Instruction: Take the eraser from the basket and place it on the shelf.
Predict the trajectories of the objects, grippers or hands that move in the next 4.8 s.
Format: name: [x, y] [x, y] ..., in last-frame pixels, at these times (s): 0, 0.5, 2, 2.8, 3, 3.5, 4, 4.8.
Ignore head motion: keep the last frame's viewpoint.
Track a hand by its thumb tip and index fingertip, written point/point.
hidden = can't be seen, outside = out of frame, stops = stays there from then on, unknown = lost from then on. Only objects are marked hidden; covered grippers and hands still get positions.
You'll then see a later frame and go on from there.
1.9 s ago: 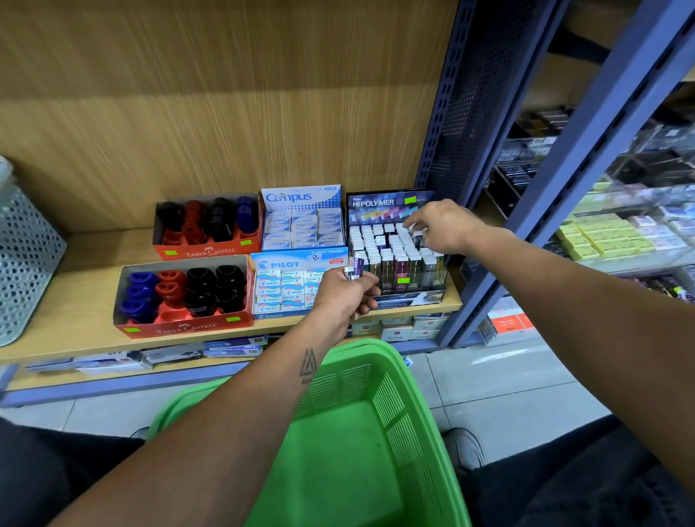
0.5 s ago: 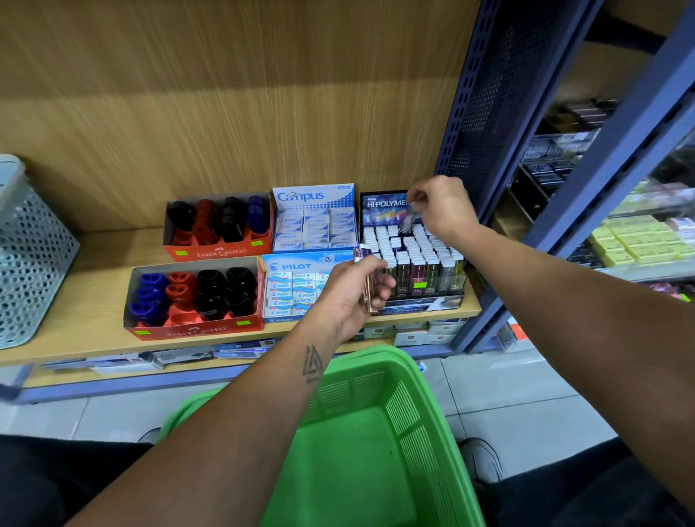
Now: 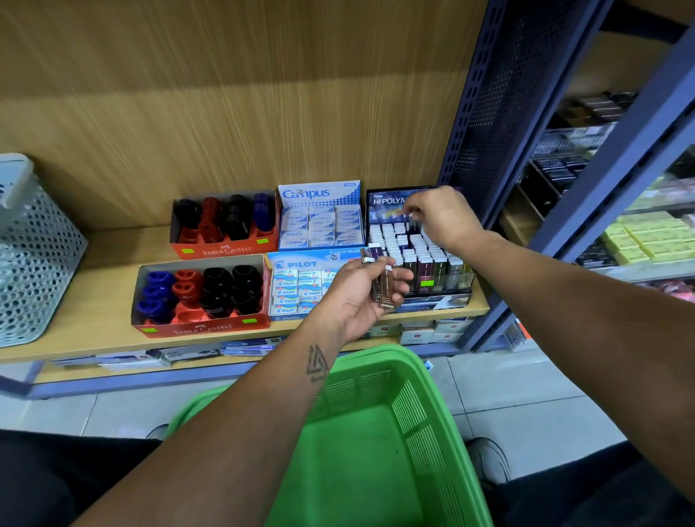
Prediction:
silver eraser with white cap: hidden hidden [362, 276] [382, 269] [392, 259] [409, 228] [407, 237] [404, 242]
purple eraser with white cap: [369, 258] [378, 258] [354, 256] [371, 255] [373, 252] [362, 263] stops
brown eraser with white cap: [384, 287] [383, 292] [346, 263] [358, 260] [359, 256] [348, 258] stops
left hand: [385, 262]/[395, 264] [386, 266]/[395, 272] [362, 264]/[375, 270] [391, 257]/[387, 267] [380, 258]/[384, 264] [366, 261]/[375, 268] stops
right hand: [421, 213]/[406, 214] [416, 227]/[413, 225] [404, 245]/[402, 241] [380, 249]/[381, 248] [397, 248]/[390, 238] [412, 227]/[412, 215] [410, 238]/[407, 230] [411, 240]/[403, 238]

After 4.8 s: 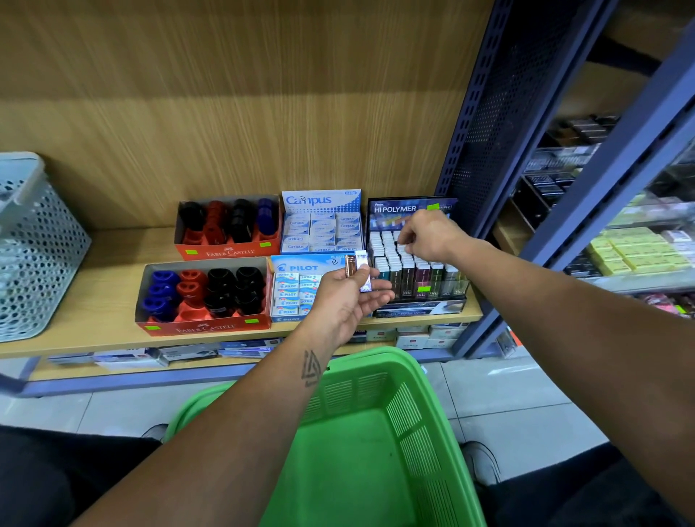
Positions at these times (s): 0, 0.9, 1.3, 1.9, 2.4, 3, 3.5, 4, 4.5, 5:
purple eraser with white cap: [363, 269] [391, 269] [416, 257] [397, 272] [393, 287] [376, 291] [379, 290] [389, 286] [462, 239] [467, 263]
brown eraser with white cap: [351, 265] [369, 266] [367, 269] [378, 256] [381, 272] [419, 245] [412, 265] [411, 277] hidden hidden
left hand: [366, 268]/[379, 276] [388, 271]/[389, 271] [382, 273]/[385, 275] [383, 264]/[379, 263] [384, 276]/[378, 270] [364, 286]/[372, 275] [372, 282]/[377, 272] [379, 296]/[389, 269] [418, 257]/[424, 238] [440, 306]/[451, 263]
right hand: [410, 247]/[401, 245] [387, 255]/[383, 251] [419, 241]/[419, 238] [401, 255]/[401, 246] [389, 278]/[379, 268] [415, 254]/[416, 244] [416, 260]/[419, 253] [414, 264]/[407, 265] [465, 226]/[462, 221] [478, 243]/[467, 246]

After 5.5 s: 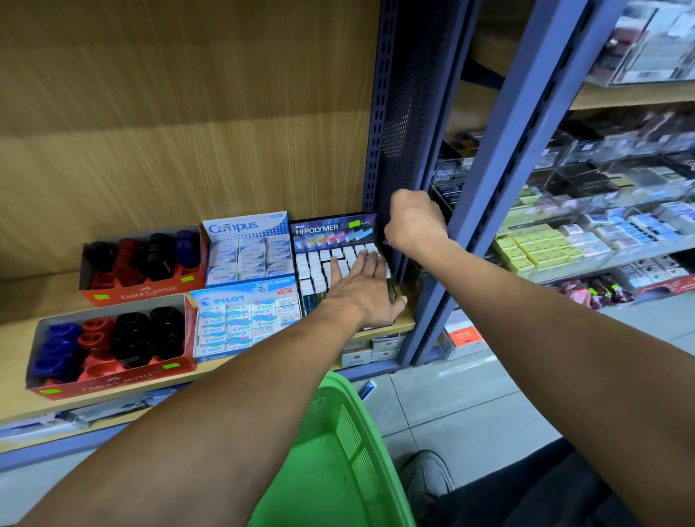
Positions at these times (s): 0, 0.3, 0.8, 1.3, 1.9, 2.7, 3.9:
purple eraser with white cap: [388, 253] [387, 238] [366, 242] [364, 247] hidden hidden hidden
blue eraser with white cap: [366, 390] [366, 390] [366, 390] [366, 390] [366, 390] [366, 390] [320, 377]
left hand: [403, 298]/[382, 256] [399, 306]/[384, 263] [380, 294]/[356, 258] [375, 297]/[354, 258] [340, 299]/[333, 265] [313, 380]/[311, 377] [317, 394]/[315, 398]
right hand: [410, 220]/[402, 219] [413, 225]/[398, 222] [382, 229]/[373, 229] [371, 233]/[358, 234] [377, 252]/[362, 251] [364, 375]/[357, 376] [329, 387]/[325, 376]

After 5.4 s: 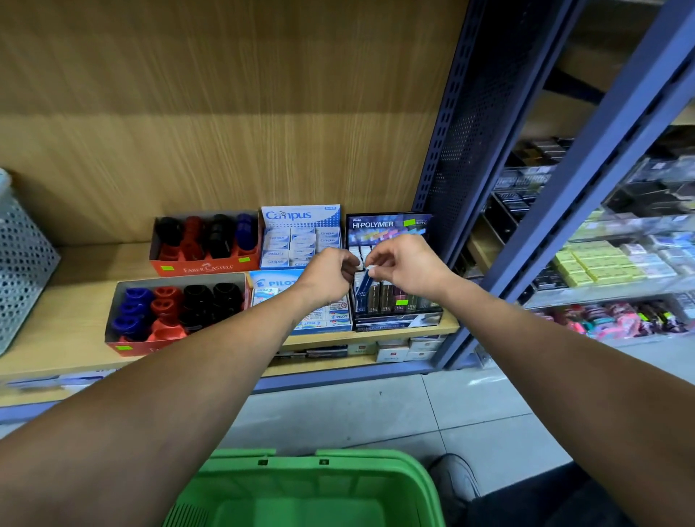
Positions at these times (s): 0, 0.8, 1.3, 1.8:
blue eraser with white cap: [365, 283] [359, 288] [361, 296] [361, 296]
left hand: [339, 280]/[356, 268] [336, 282]/[352, 277] [339, 309]/[345, 291] [316, 348]/[313, 330]
right hand: [371, 273]/[368, 267] [372, 282]/[360, 284] [399, 261]/[423, 250] [404, 273]/[423, 255]

